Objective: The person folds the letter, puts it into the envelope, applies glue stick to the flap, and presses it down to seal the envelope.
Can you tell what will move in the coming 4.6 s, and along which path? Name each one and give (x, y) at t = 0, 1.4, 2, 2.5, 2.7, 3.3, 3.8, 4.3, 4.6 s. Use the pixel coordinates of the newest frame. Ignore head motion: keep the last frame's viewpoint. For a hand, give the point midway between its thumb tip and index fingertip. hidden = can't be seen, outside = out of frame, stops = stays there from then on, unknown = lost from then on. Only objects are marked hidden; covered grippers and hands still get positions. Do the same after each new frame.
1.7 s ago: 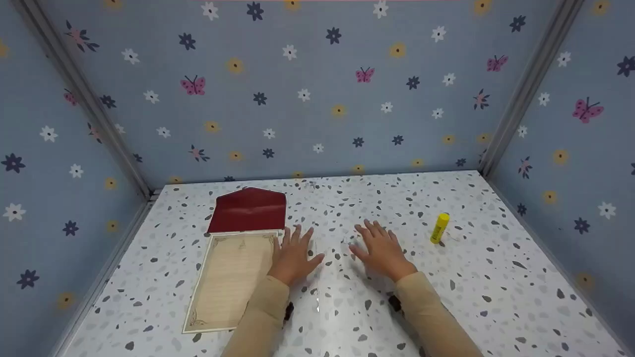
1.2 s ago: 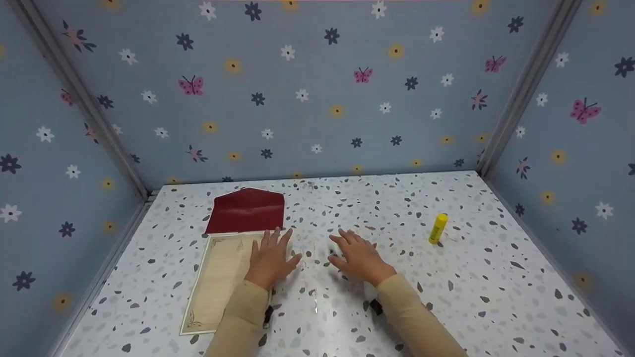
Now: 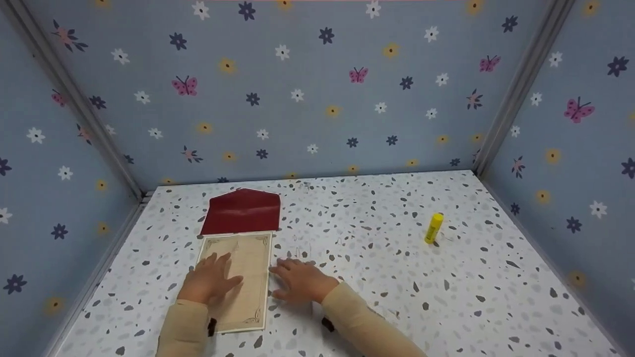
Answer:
cream letter paper with decorative border: (229, 280) (231, 281) (238, 282) (250, 280) (259, 280) (275, 277) (290, 275) (306, 271) (312, 270)
left hand: (229, 262) (224, 278) (232, 280) (240, 281) (246, 283) (261, 281) (277, 279) (289, 279) (294, 278)
right hand: (264, 275) (254, 289) (262, 288) (276, 284) (285, 283) (300, 278) (315, 275) (331, 272) (336, 272)

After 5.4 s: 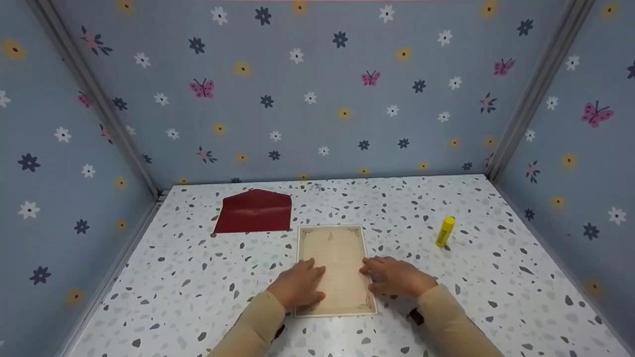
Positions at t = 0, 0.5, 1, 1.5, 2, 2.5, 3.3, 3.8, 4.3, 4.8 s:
cream letter paper with decorative border: (333, 269) (344, 267) stops
left hand: (317, 277) (328, 275) (327, 277) (324, 286) (322, 294) stops
right hand: (357, 273) (367, 273) (369, 273) (369, 273) (369, 273) (369, 273) (359, 248) (356, 232) stops

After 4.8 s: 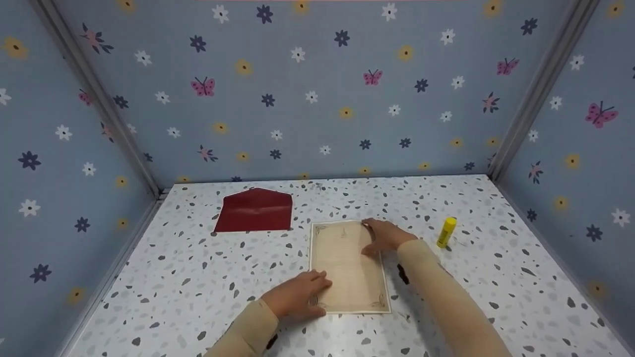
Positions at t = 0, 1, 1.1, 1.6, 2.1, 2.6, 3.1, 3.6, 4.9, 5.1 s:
cream letter paper with decorative border: (347, 265) (346, 263) (347, 263) (347, 263) (347, 262) (347, 263) (347, 266) (348, 276) (347, 283) (347, 284)
right hand: (355, 231) (351, 216) (353, 214) (354, 211) (355, 217) (356, 222) (358, 230) (359, 246) (361, 272) (361, 278)

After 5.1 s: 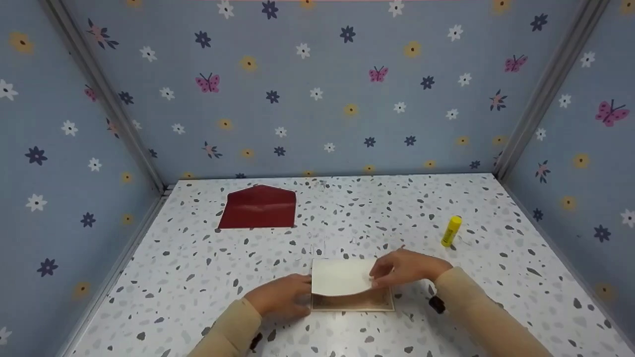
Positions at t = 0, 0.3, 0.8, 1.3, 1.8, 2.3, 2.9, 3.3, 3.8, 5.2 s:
left hand: (311, 296) (311, 295) (308, 289) (308, 267) (323, 279) (331, 284) (335, 283) (335, 283) (336, 280) (330, 276)
right hand: (365, 276) (366, 282) (366, 287) (367, 287) (367, 287) (366, 287) (358, 275) (350, 270) (347, 266) (355, 265)

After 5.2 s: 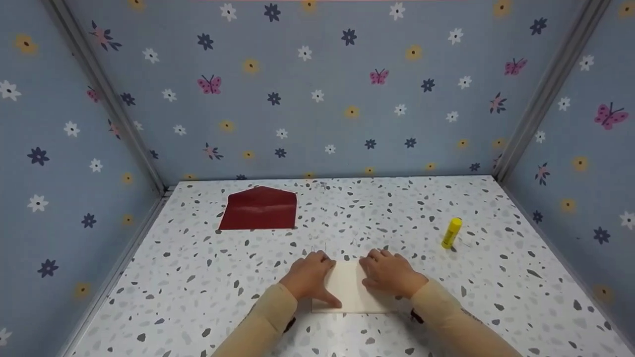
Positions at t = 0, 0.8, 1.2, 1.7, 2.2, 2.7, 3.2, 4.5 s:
left hand: (331, 277) (329, 278) (329, 277) (328, 277) (321, 269) (319, 262) (318, 268) (323, 253)
right hand: (356, 267) (366, 267) (369, 266) (369, 265) (370, 266) (369, 266) (370, 266) (365, 255)

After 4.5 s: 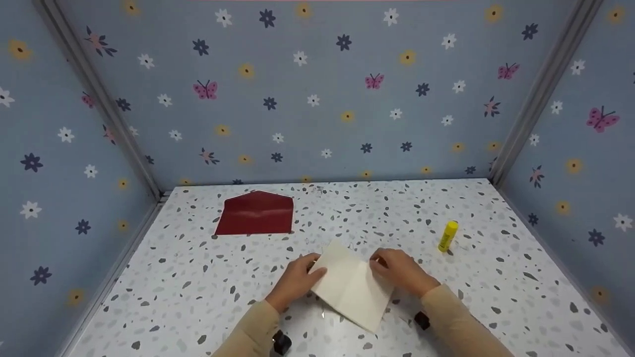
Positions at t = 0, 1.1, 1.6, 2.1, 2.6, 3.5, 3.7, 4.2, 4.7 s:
cream letter paper with decorative border: (352, 286) (347, 279) (351, 265) (346, 260) (345, 257) (346, 278) stops

